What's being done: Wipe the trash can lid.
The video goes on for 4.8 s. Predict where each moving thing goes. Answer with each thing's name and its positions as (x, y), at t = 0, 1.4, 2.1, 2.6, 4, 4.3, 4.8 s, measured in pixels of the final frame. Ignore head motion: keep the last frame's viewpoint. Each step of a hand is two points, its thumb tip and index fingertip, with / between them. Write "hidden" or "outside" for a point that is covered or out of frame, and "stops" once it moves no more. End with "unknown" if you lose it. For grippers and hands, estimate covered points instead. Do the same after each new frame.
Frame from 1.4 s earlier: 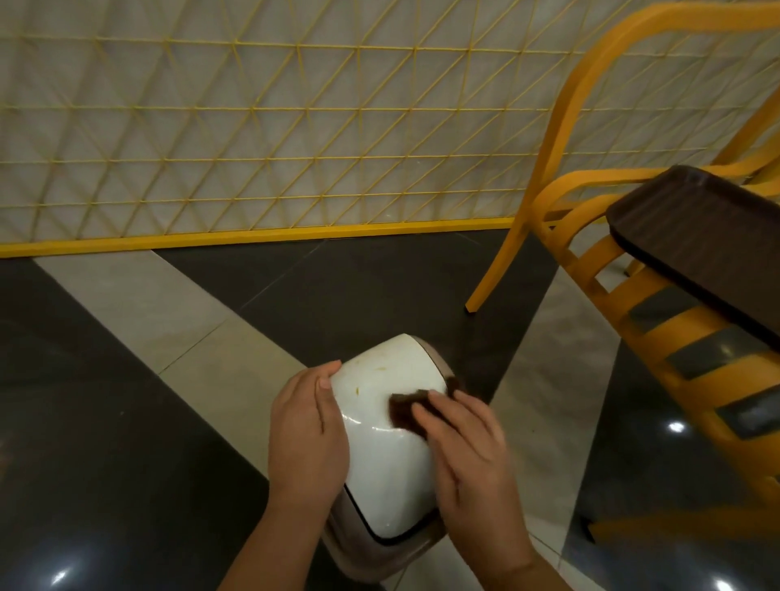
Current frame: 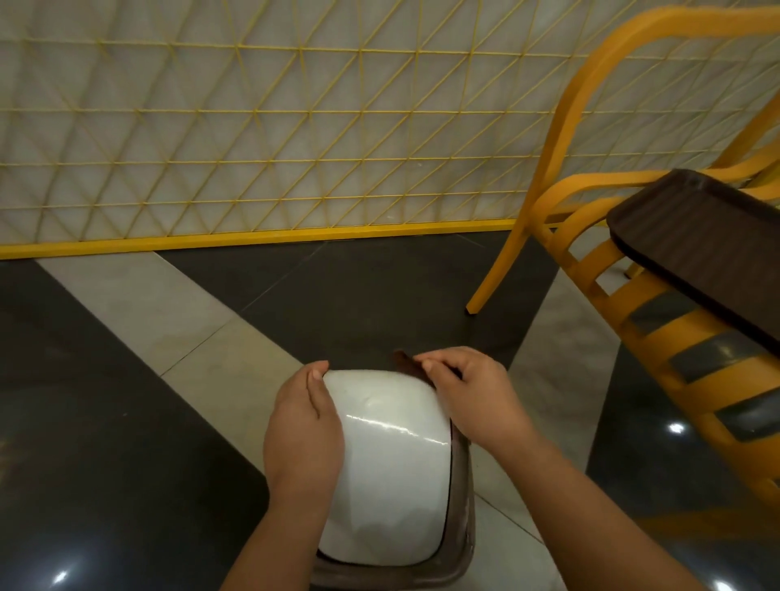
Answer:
small trash can with white swing lid: (384, 475) (349, 475) (346, 473) (345, 472) (308, 445) (310, 440) (317, 441)
dark brown rag: (414, 367) (455, 500) (393, 436) (393, 439) (355, 429) (365, 377) (374, 419)
left hand: (312, 369)/(324, 357) (341, 420)/(338, 365) (429, 488)/(321, 368) (435, 490)/(327, 364) (360, 467)/(312, 358) (364, 466)/(321, 353) (333, 407)/(330, 354)
right hand: (428, 356)/(412, 352) (448, 458)/(436, 448) (409, 436)/(391, 419) (406, 438)/(391, 423) (357, 433)/(350, 412) (368, 382)/(364, 363) (375, 442)/(370, 403)

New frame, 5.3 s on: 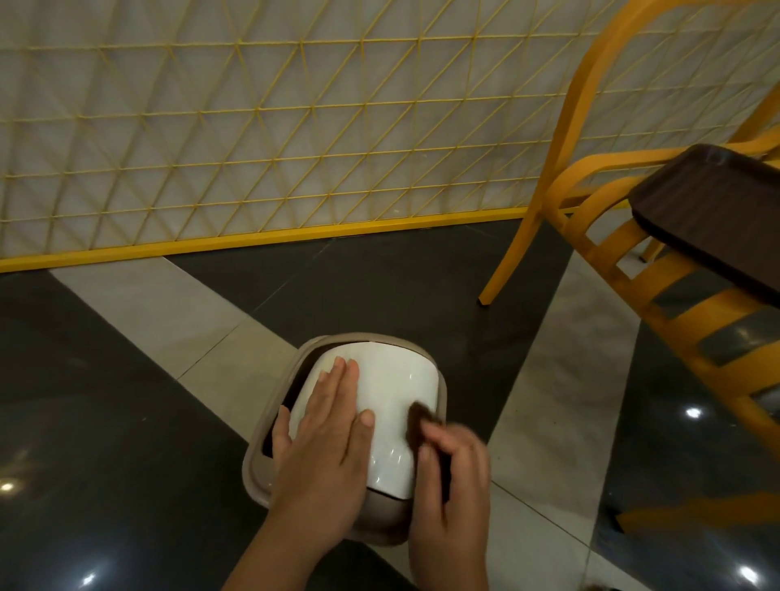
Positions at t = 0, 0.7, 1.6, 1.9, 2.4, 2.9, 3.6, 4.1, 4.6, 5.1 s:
small trash can with white swing lid: (350, 433) (346, 421) (350, 408) (358, 407) (369, 405) (421, 425) (449, 497) (444, 485) stops
dark brown rag: (423, 429) (409, 487) (425, 470) (431, 450) (464, 467) (465, 556) (513, 480) (425, 486) (415, 503) (498, 477)
left hand: (365, 400)/(349, 348) (361, 393)/(341, 342) (370, 377)/(344, 331) (384, 372)/(351, 332) (393, 370)/(350, 335) (430, 387)/(383, 331) (484, 576)/(375, 436) (465, 548)/(377, 424) (468, 554)/(383, 424) (378, 494)/(346, 426)
right hand: (416, 446)/(411, 425) (404, 491)/(402, 473) (428, 456)/(425, 441) (436, 441)/(432, 424) (468, 452)/(462, 443) (468, 504)/(454, 508) (524, 506)/(509, 464) (452, 519)/(427, 486) (430, 545)/(402, 510) (505, 507)/(494, 453)

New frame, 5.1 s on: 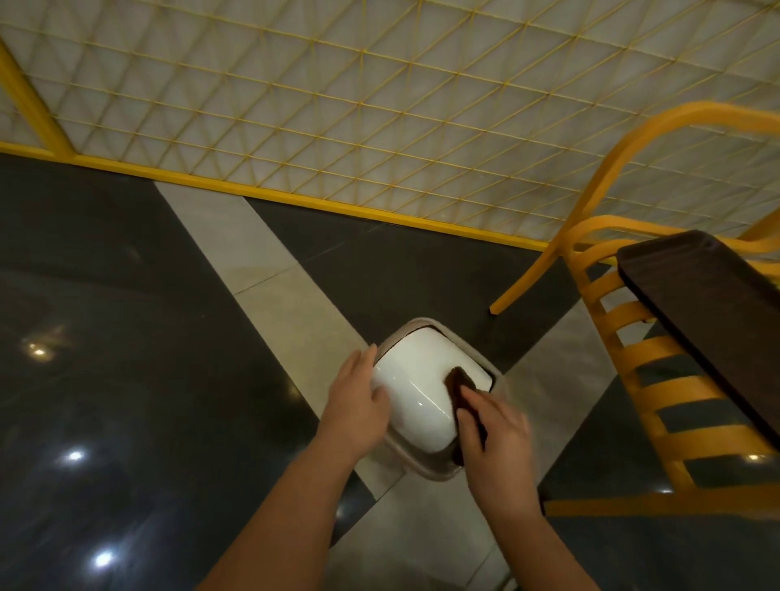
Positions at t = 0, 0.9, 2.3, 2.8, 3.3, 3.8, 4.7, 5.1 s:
small trash can with white swing lid: (429, 396) (411, 408) (412, 425) (416, 419) (424, 415) (431, 410) (427, 413) (423, 416)
dark brown rag: (462, 396) (436, 398) (460, 387) (466, 451) (473, 493) (453, 478) (503, 427) (393, 372)
left hand: (384, 385)/(373, 341) (389, 367)/(374, 337) (394, 373)/(384, 344) (395, 372)/(382, 345) (401, 355)/(380, 322) (407, 391)/(376, 353) (414, 431)/(382, 348) (412, 434)/(387, 348)
right hand: (461, 412)/(464, 383) (440, 415)/(434, 393) (462, 398)/(467, 374) (463, 465)/(468, 441) (469, 520)/(477, 484) (456, 513)/(457, 475) (509, 434)/(513, 407) (411, 401)/(392, 382)

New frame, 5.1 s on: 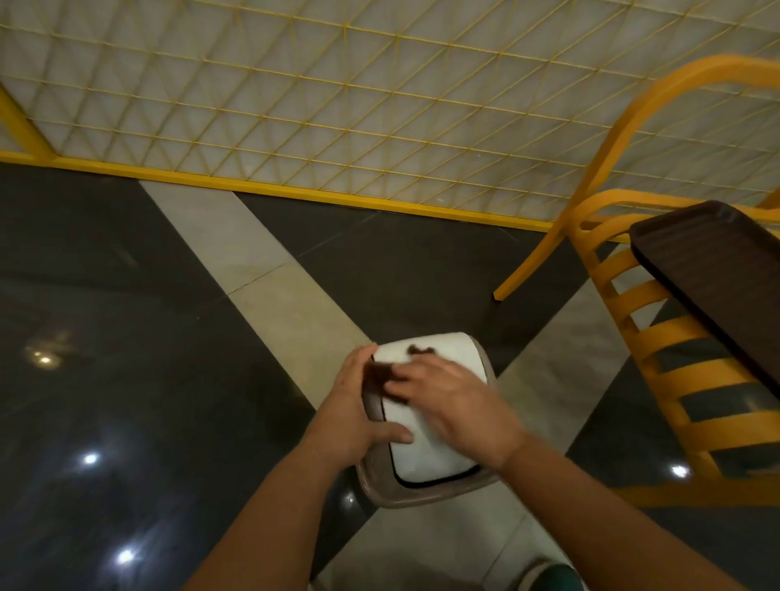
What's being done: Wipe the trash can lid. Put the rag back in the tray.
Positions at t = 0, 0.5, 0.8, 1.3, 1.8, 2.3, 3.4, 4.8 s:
small trash can with white swing lid: (427, 417) (430, 420) (430, 418) (411, 426) (395, 434) (393, 431) (420, 407) (405, 383)
dark brown rag: (392, 372) (458, 340) (401, 357) (482, 399) (442, 361) (476, 481) (437, 487) (542, 437)
left hand: (415, 438)/(384, 346) (416, 434)/(390, 346) (418, 431)/(392, 344) (381, 354)/(370, 313) (407, 372)/(397, 333) (411, 372)/(397, 331) (426, 375)/(359, 347) (571, 425)/(541, 397)
right hand: (412, 402)/(391, 382) (475, 358)/(460, 337) (417, 385)/(401, 358) (483, 420)/(475, 390) (456, 369)/(441, 354) (481, 480)/(468, 461) (453, 502)/(464, 485) (577, 415)/(557, 394)

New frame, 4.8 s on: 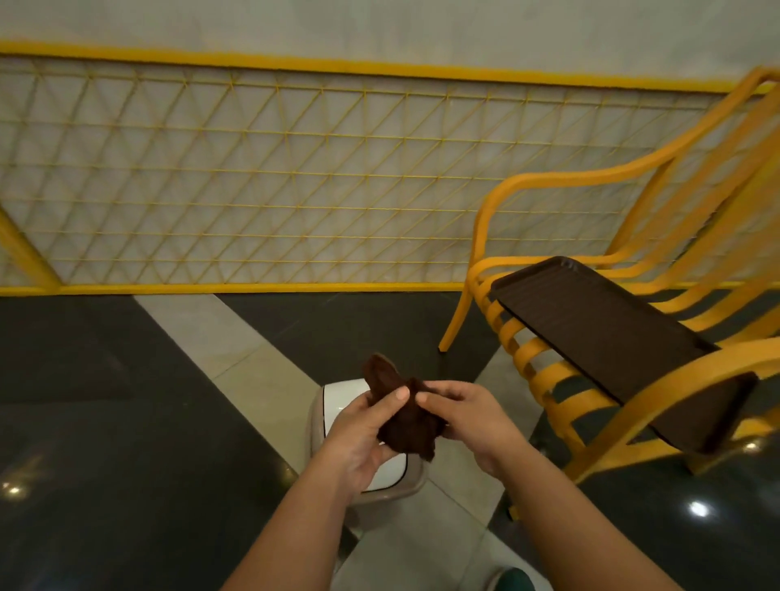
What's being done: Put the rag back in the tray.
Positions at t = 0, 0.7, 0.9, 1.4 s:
dark brown rag: (403, 412) (527, 332) (564, 324) (585, 323)
left hand: (409, 397)/(409, 392) (508, 321)/(503, 304) (542, 306)/(539, 286) (576, 322)/(582, 310)
right hand: (418, 394)/(410, 386) (558, 321)/(560, 318) (604, 311)/(611, 311) (593, 330)/(597, 323)

